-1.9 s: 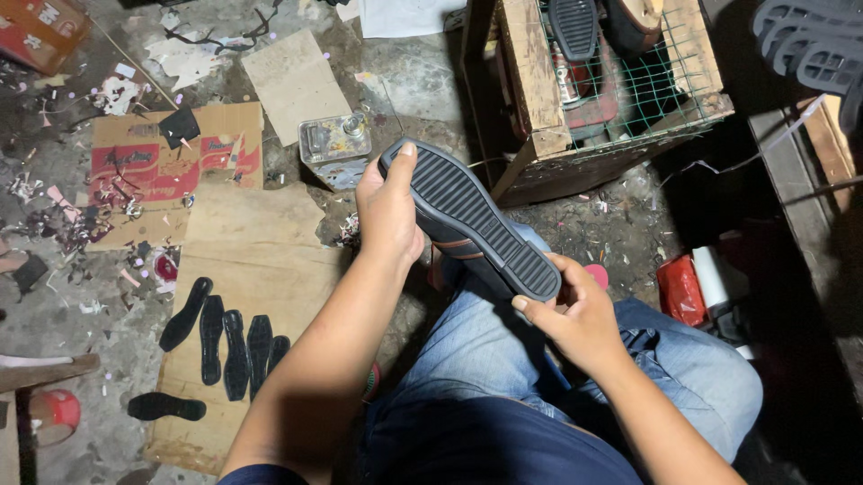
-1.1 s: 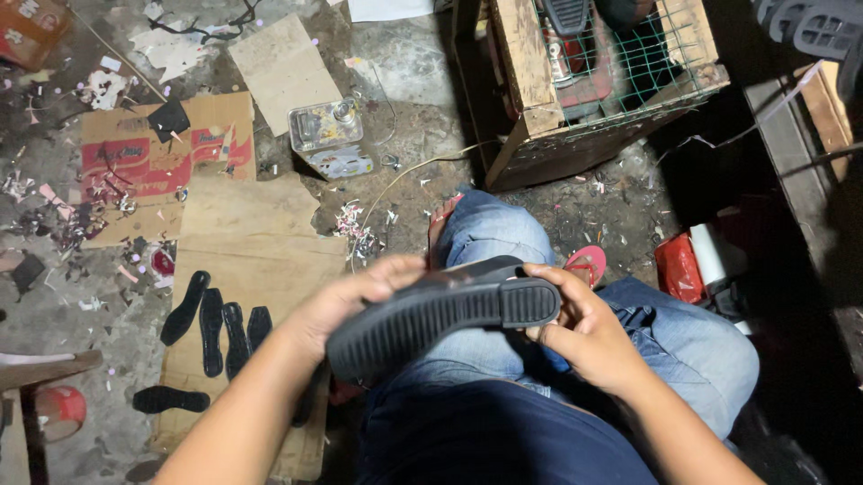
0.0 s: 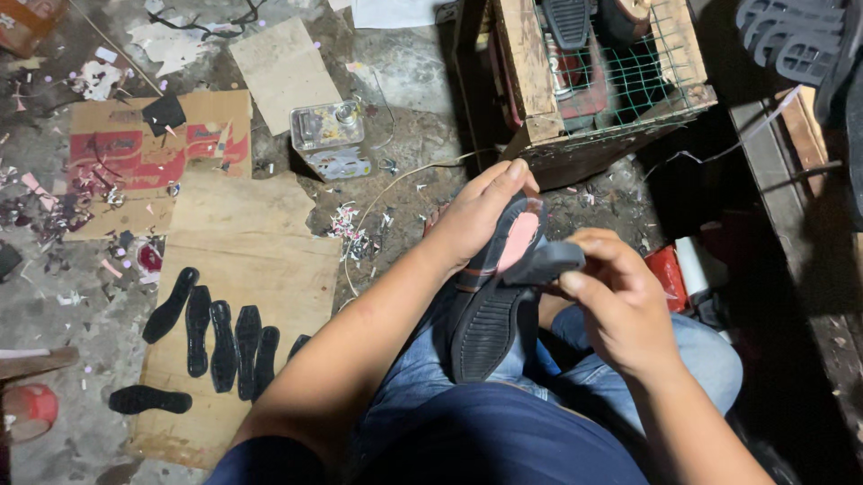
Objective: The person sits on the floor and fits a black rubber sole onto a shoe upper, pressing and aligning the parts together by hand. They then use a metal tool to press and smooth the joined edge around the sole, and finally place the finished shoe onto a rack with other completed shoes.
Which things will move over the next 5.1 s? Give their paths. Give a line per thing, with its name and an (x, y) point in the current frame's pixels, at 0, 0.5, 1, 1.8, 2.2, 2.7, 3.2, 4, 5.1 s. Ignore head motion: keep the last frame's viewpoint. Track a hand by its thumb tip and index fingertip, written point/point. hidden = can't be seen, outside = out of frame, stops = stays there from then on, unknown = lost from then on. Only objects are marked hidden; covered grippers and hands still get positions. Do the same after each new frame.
black ribbed rubber sole: (502, 304) (497, 297) (512, 306) (549, 294) (597, 283) (586, 269) (595, 239) (610, 220) (696, 255)
black shoe upper with brown trim on a last: (491, 263) (473, 274) (511, 252) (544, 259) (585, 248) (592, 244) (605, 219) (631, 206) (704, 226)
left hand: (517, 170)/(533, 193) (518, 176)/(541, 195) (529, 202)/(555, 218) (583, 311)/(584, 245) (622, 307)/(600, 228) (582, 283)/(585, 223) (589, 248)/(594, 209) (607, 232)/(610, 198) (655, 221)/(653, 201)
right hand: (571, 284)/(572, 252) (555, 269)/(555, 234) (554, 308)/(577, 272) (575, 325)/(602, 288) (621, 316)/(640, 273) (599, 287)/(613, 256) (597, 253)/(618, 232) (619, 239)/(636, 216) (720, 273)/(744, 250)

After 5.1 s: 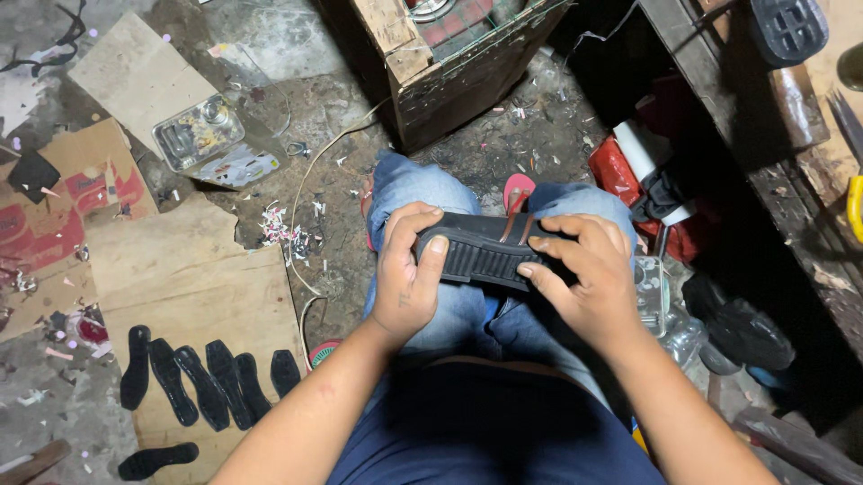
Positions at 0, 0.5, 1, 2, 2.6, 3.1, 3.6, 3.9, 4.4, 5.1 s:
black ribbed rubber sole: (494, 263) (490, 253) (476, 257) (504, 277) (523, 274) (544, 279) (550, 287) (565, 298) (594, 303) (619, 299)
black shoe upper with brown trim on a last: (494, 229) (490, 218) (479, 221) (504, 238) (510, 231) (531, 238) (538, 245) (571, 273) (594, 260) (625, 275)
left hand: (441, 242)/(437, 216) (437, 233)/(433, 207) (443, 241)/(446, 208) (468, 271)/(482, 226) (511, 263)/(486, 210) (527, 269)/(506, 229) (534, 277)/(512, 232) (586, 318)/(587, 248) (609, 297)/(596, 243) (647, 327)/(632, 271)
right hand: (525, 271)/(538, 242) (525, 246)/(542, 237) (495, 261)/(503, 238) (538, 278)/(552, 240) (544, 260)/(565, 247) (571, 277)/(595, 240) (581, 273)/(615, 257) (582, 294)/(625, 265) (621, 286)/(637, 277) (650, 311)/(671, 281)

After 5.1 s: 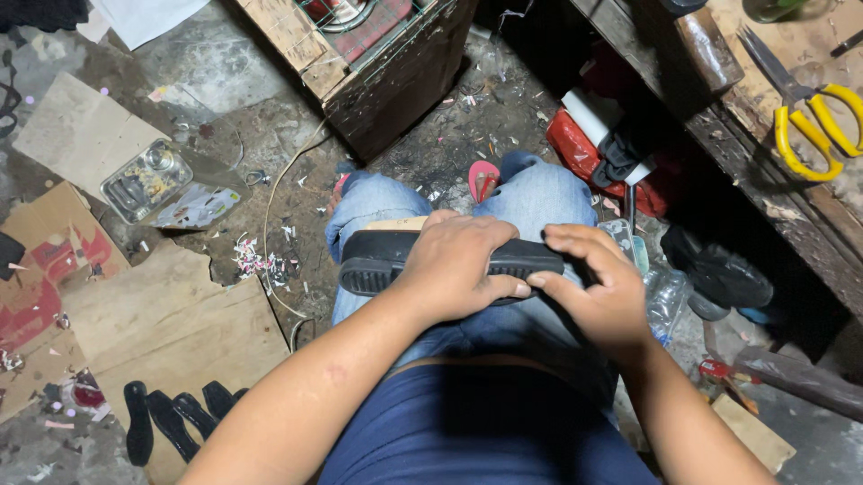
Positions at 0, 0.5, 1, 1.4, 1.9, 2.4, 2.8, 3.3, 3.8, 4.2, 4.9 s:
black ribbed rubber sole: (506, 272) (499, 265) (455, 282) (422, 294) (412, 303) (372, 339) (382, 359) (403, 355) (412, 349) (430, 359) (463, 368)
black shoe upper with brown trim on a last: (507, 251) (496, 244) (451, 260) (418, 271) (411, 282) (388, 294) (378, 322) (399, 321) (404, 313) (428, 326) (455, 330)
left hand: (527, 292)/(511, 246) (519, 282)/(499, 232) (476, 301)/(453, 254) (447, 311)/(418, 265) (439, 322)/(405, 270) (291, 355)/(283, 299) (357, 385)/(343, 331) (401, 348)/(385, 331) (408, 332)/(391, 321) (413, 353)/(409, 321) (454, 356)/(434, 330)
right hand: (534, 278)/(547, 249) (526, 264)/(544, 248) (499, 294)/(519, 262) (474, 294)/(494, 279) (477, 304)/(513, 255) (459, 391)/(469, 299) (419, 398)/(422, 331) (424, 339)/(434, 329) (424, 330)/(440, 312) (462, 364)/(472, 323) (470, 360)/(489, 329)

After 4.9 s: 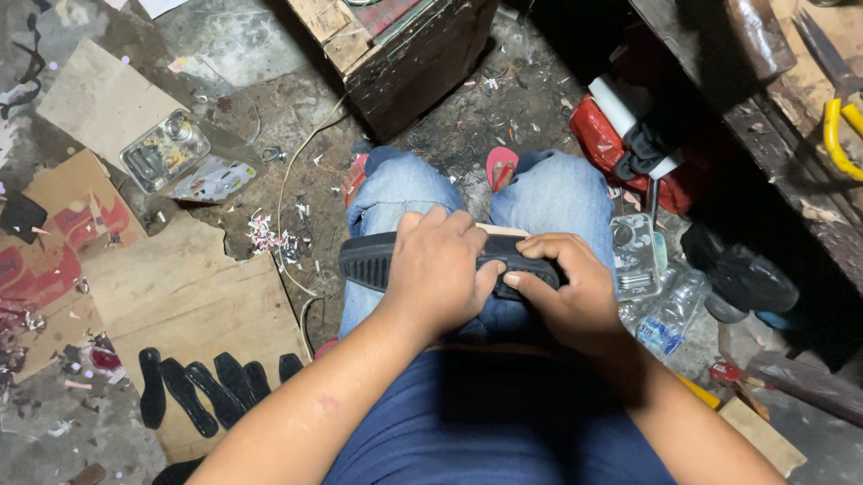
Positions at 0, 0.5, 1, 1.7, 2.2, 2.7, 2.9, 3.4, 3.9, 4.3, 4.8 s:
black ribbed rubber sole: (504, 284) (517, 289) (456, 283) (438, 279) (428, 274) (398, 281) (396, 288) (421, 315) (655, 411) (784, 417) (741, 423)
black shoe upper with brown trim on a last: (499, 249) (515, 250) (457, 252) (432, 245) (425, 243) (398, 247) (400, 251) (409, 279) (647, 360) (792, 356) (756, 362)
left hand: (498, 269)/(481, 246) (506, 269)/(488, 248) (437, 288)/(428, 252) (431, 262)/(411, 234) (401, 268)/(388, 254) (387, 263)/(368, 262) (383, 264)/(358, 267) (395, 328)/(368, 267) (705, 476)/(694, 312) (831, 474)/(839, 286) outside
right hand: (510, 280)/(530, 251) (520, 280)/(531, 233) (485, 286)/(490, 253) (452, 262)/(471, 221) (461, 267)/(469, 238) (414, 276)/(416, 250) (412, 270)/(420, 226) (463, 304)/(448, 266) (697, 419)/(745, 335) (836, 448)/outside (801, 429)/outside

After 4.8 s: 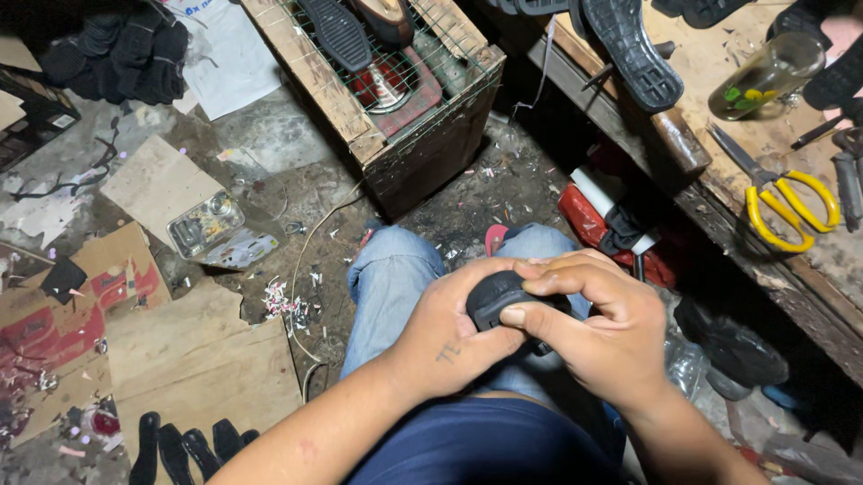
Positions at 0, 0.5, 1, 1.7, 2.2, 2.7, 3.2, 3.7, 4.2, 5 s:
black ribbed rubber sole: (495, 309) (465, 346) (430, 297) (440, 308) (453, 314) (450, 316) (418, 325) (396, 318) (380, 344) (456, 291)
black shoe upper with brown trim on a last: (498, 287) (459, 307) (429, 276) (439, 282) (454, 288) (450, 291) (444, 295) (423, 290) (378, 318) (442, 264)
left hand: (517, 333)/(531, 273) (455, 335)/(449, 281) (434, 306)/(428, 260) (421, 302)/(421, 274) (443, 308)/(444, 279) (430, 326)/(419, 276) (320, 295)/(346, 233) (298, 283)/(335, 230) (398, 364)/(388, 300) (446, 339)/(426, 240)
right hand: (519, 313)/(535, 290) (485, 341)/(492, 296) (449, 305)/(456, 282) (455, 318)/(464, 280) (473, 312)/(482, 284) (476, 329)/(478, 263) (501, 384)/(515, 281) (464, 377)/(481, 280) (410, 371)/(412, 301) (518, 289)/(527, 242)

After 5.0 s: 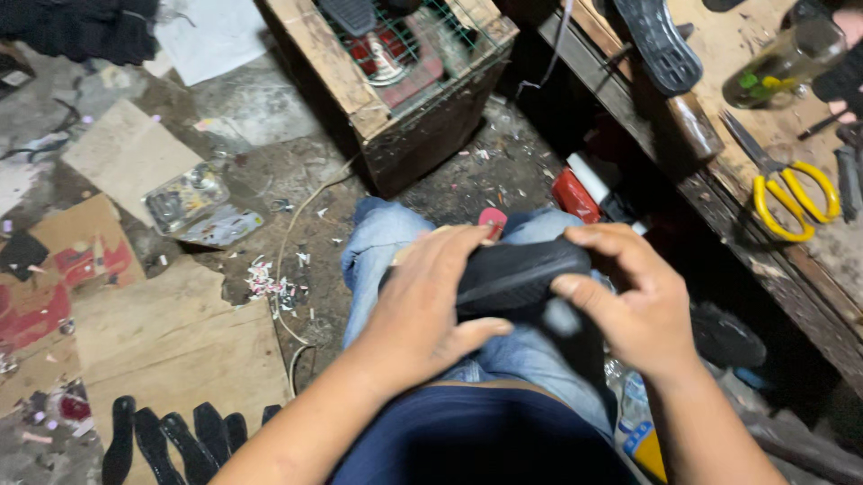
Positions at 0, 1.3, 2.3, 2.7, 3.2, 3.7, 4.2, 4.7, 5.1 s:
black ribbed rubber sole: (506, 290) (457, 263) (466, 287) (526, 317) (566, 327) (536, 303) (514, 284) (508, 252) (495, 244)
black shoe upper with brown trim on a last: (492, 263) (455, 234) (444, 246) (520, 270) (561, 276) (537, 270) (508, 253) (511, 282) (497, 276)
left hand: (499, 335)/(485, 241) (444, 273)/(434, 227) (449, 289)/(420, 223) (522, 333)/(492, 220) (552, 355)/(546, 250) (535, 326)/(527, 235) (452, 281)/(439, 256) (421, 242)/(462, 298) (404, 231)/(432, 266)
right hand: (562, 288)/(572, 244) (464, 268)/(465, 246) (480, 281)/(472, 241) (529, 337)/(548, 292) (569, 341)/(598, 304) (535, 330)/(561, 248) (568, 289)/(585, 239) (585, 219)/(563, 229) (572, 234)/(565, 225)

